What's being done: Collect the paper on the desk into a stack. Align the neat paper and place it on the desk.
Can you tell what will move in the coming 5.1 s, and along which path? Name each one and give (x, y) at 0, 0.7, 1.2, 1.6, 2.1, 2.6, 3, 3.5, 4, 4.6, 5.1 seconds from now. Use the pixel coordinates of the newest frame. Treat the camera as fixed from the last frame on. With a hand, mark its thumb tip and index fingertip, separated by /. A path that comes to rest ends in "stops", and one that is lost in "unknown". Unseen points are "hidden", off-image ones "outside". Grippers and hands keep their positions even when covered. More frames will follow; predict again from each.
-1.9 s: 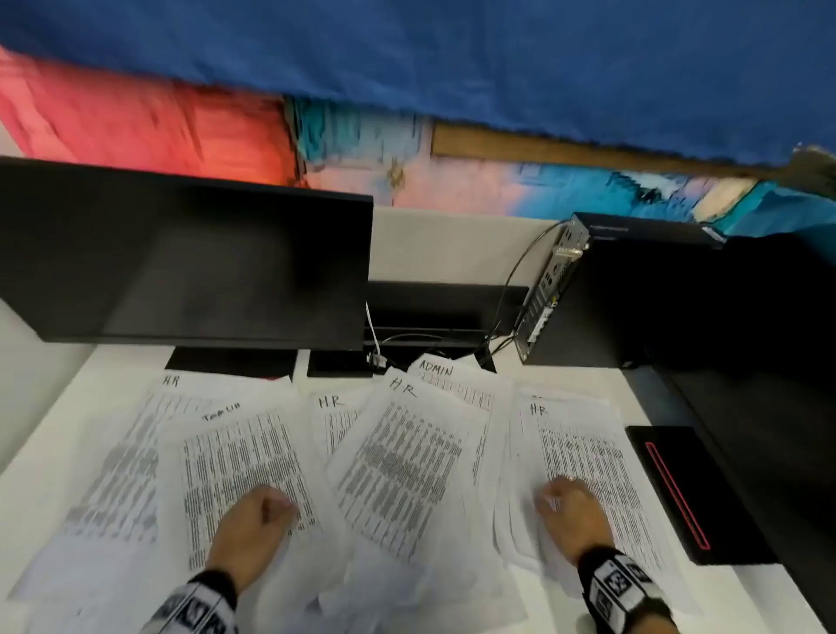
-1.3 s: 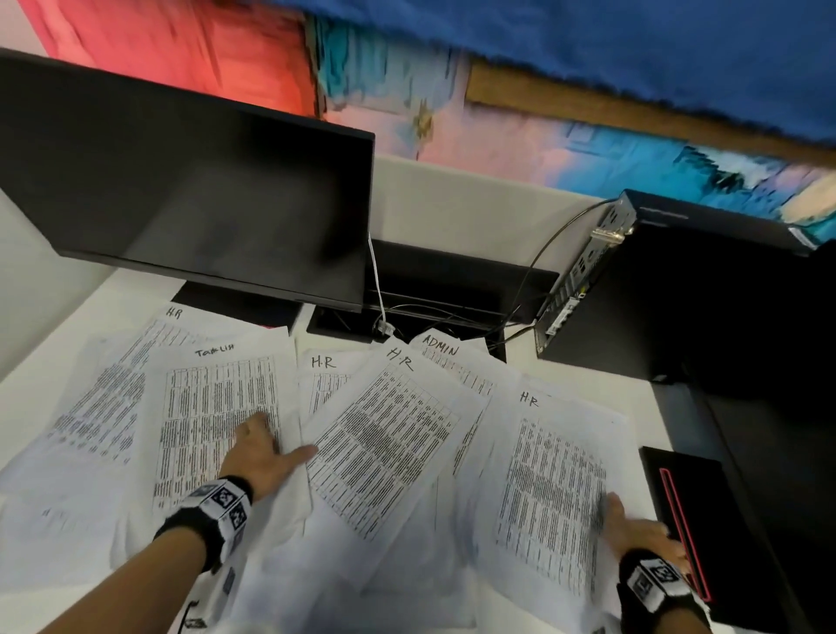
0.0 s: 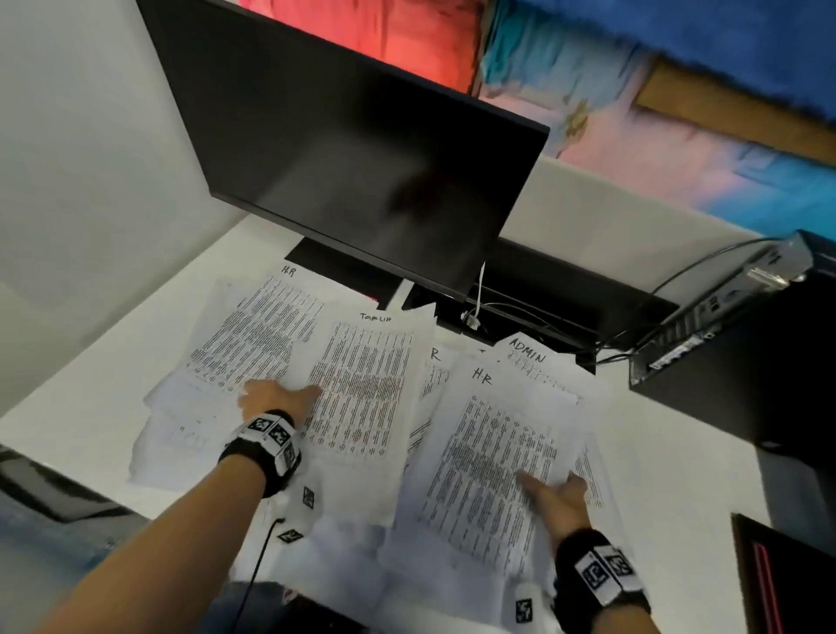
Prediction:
stack of printed papers headed Task List: (355, 412) (460, 336) (494, 369) (488, 408) (548, 379) (526, 310) (476, 356) (500, 300) (520, 366) (484, 384) (463, 407)
bundle of printed papers headed HR: (486, 477) (521, 479) (552, 502) hidden hidden hidden hidden hidden hidden hidden hidden
loose pile of HR and ADMIN papers: (438, 392) (438, 392) (588, 389) (574, 413) hidden hidden hidden hidden hidden hidden hidden
left hand: (319, 392)/(268, 400) (408, 327)/(407, 313) (445, 360)/(431, 340) (461, 435)/(418, 403) (501, 414)/(499, 382) (487, 315)/(476, 258) (453, 322)/(436, 282) (431, 268)/(431, 247) (401, 298)/(366, 210) (404, 355)/(396, 328) (405, 350)/(388, 321)
right hand: (515, 473)/(565, 473) (569, 466)/(614, 476) (598, 441)/(570, 470) (529, 468)/(534, 468) (603, 476)/(599, 436) (574, 378)/(604, 327) (517, 370)/(540, 335) (572, 374)/(550, 363) (622, 386)/(618, 358) (570, 409)/(570, 385) (540, 426)/(551, 401)

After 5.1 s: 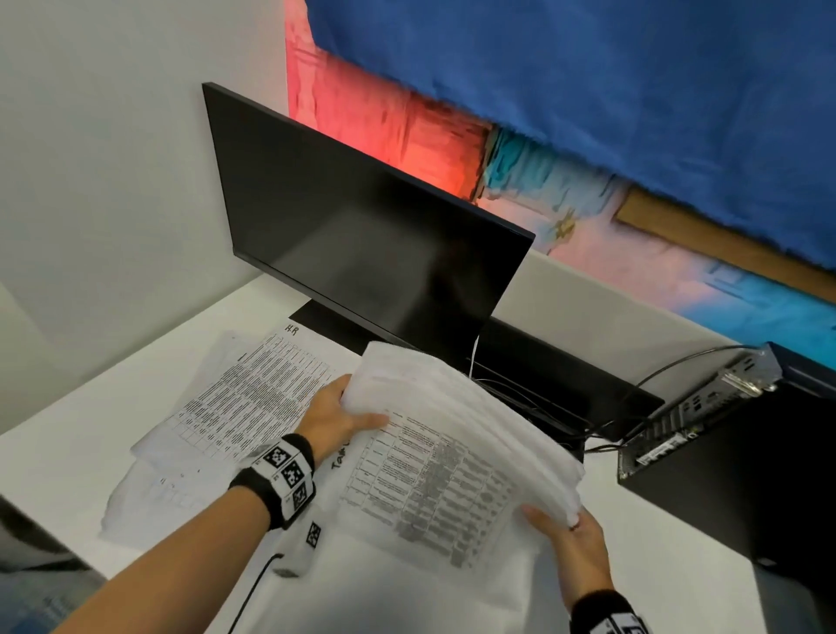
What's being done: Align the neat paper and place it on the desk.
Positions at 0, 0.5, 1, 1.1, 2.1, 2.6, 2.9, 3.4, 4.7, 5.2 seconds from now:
stack of printed papers headed Task List: (441, 484) (475, 440) (472, 452) (474, 453) (341, 371) (274, 440) (240, 397) (259, 306) (308, 352) (323, 381)
loose pile of printed papers headed HR: (229, 412) (229, 412) (229, 412) (229, 412) (231, 416) (243, 363) (318, 288) (268, 243) hidden hidden
left hand: (390, 419)/(377, 388) (389, 406)/(379, 373) (403, 405)/(394, 390) (402, 418)/(394, 400) (202, 391)/(164, 392) (237, 418)/(234, 389) (178, 391)/(205, 362) (213, 285)/(200, 244) (220, 314)/(242, 291) (247, 354)/(244, 330)
right hand: (518, 514)/(532, 488) (538, 494)/(561, 464) (533, 492)/(547, 466) (532, 498)/(548, 471) (376, 382)/(378, 371) (294, 445)/(319, 450) (279, 398)/(292, 396) (281, 342)/(307, 313) (404, 367)/(400, 351) (376, 435)/(411, 432)

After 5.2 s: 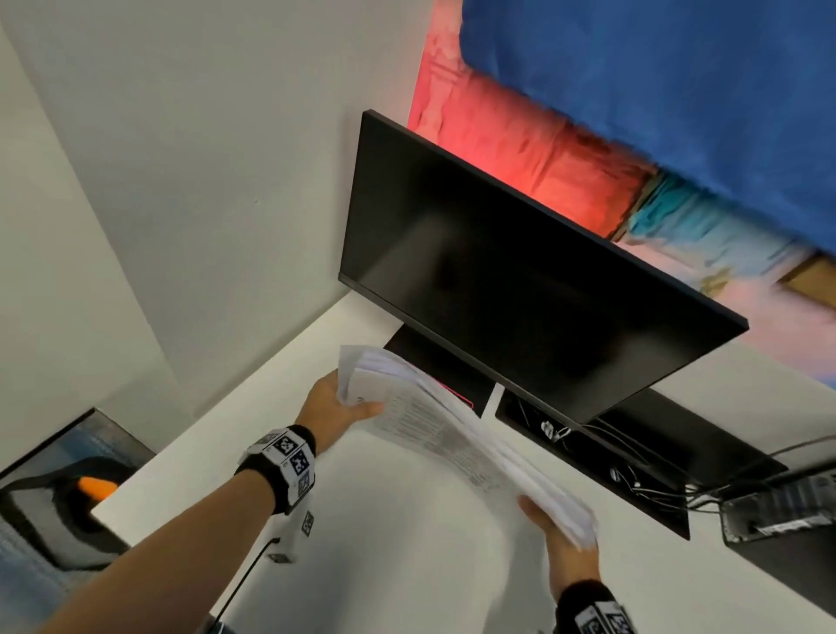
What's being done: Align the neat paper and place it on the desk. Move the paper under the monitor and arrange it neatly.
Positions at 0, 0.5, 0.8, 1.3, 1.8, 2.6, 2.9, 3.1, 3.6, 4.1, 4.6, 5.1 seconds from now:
stack of printed papers headed Task List: (457, 438) (480, 437) (478, 413) (475, 411) (476, 408) (478, 407) (479, 406) (477, 405) (478, 406) (479, 390) (448, 367) (371, 443)
left hand: (382, 406)/(376, 379) (408, 403)/(407, 381) (417, 387)/(410, 366) (407, 327)/(398, 342) (401, 325)/(393, 326) (410, 327)/(401, 342) (411, 320)/(399, 335) (408, 317)/(399, 335) (420, 374)/(394, 350) (405, 346)/(388, 353) (434, 287)/(404, 278) (313, 431)/(310, 416)
right hand: (518, 503)/(538, 493) (551, 501)/(550, 499) (534, 458)/(541, 455) (541, 458)/(574, 424) (572, 420)/(586, 408) (593, 411)/(573, 417) (595, 420)/(585, 414) (595, 421)/(588, 413) (551, 454)/(559, 435) (555, 444)/(585, 419) (502, 358)/(489, 346) (436, 432)/(432, 419)

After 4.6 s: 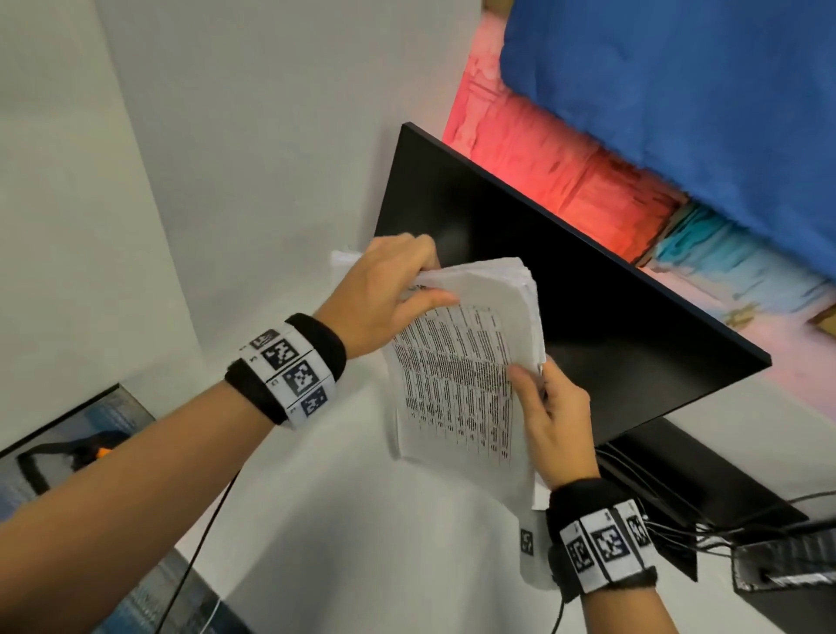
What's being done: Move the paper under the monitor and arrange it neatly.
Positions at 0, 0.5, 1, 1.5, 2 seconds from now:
stack of printed papers headed Task List: (464, 373) (381, 442) (316, 435) (322, 433) (330, 429)
left hand: (457, 294)/(429, 283) (326, 423)/(324, 409) (260, 407)/(248, 399) (306, 385)/(286, 362) (305, 366)/(298, 346)
right hand: (517, 370)/(505, 357) (445, 438)/(441, 425) (453, 495)/(441, 495) (411, 431)/(418, 432) (398, 405)/(404, 413)

